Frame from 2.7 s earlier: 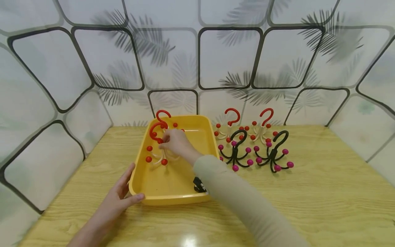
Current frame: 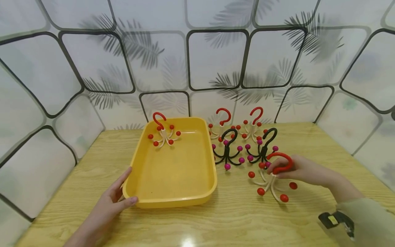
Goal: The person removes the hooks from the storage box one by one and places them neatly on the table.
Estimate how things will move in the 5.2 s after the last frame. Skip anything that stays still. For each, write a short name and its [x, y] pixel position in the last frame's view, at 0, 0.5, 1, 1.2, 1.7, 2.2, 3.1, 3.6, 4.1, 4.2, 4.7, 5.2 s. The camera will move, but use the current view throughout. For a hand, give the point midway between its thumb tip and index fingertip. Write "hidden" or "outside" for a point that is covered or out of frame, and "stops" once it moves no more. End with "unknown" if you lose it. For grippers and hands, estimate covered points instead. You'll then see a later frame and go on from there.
cream multi-prong hanger with red hook and red ball tips: [164, 132] [164, 132] [164, 132] [164, 132] [164, 132] [164, 132] [164, 132] [162, 131] [162, 133] [161, 133] [160, 139] [158, 145]
right hand: [271, 174] [272, 174] [278, 153] [284, 141] [258, 138] [204, 139] [169, 119] [164, 128] [163, 131] [162, 132] [162, 138] [160, 143]

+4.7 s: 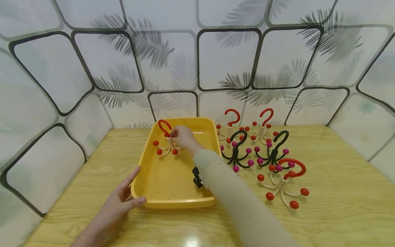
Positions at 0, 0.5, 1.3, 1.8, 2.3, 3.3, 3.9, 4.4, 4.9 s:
cream multi-prong hanger with red hook and red ball tips: [169, 140] [167, 145] [172, 152] [181, 150] [222, 160] [238, 178] stops
right hand: [170, 138] [168, 143] [172, 152] [181, 151] [221, 160] [238, 176] [237, 178] [238, 179] [241, 164]

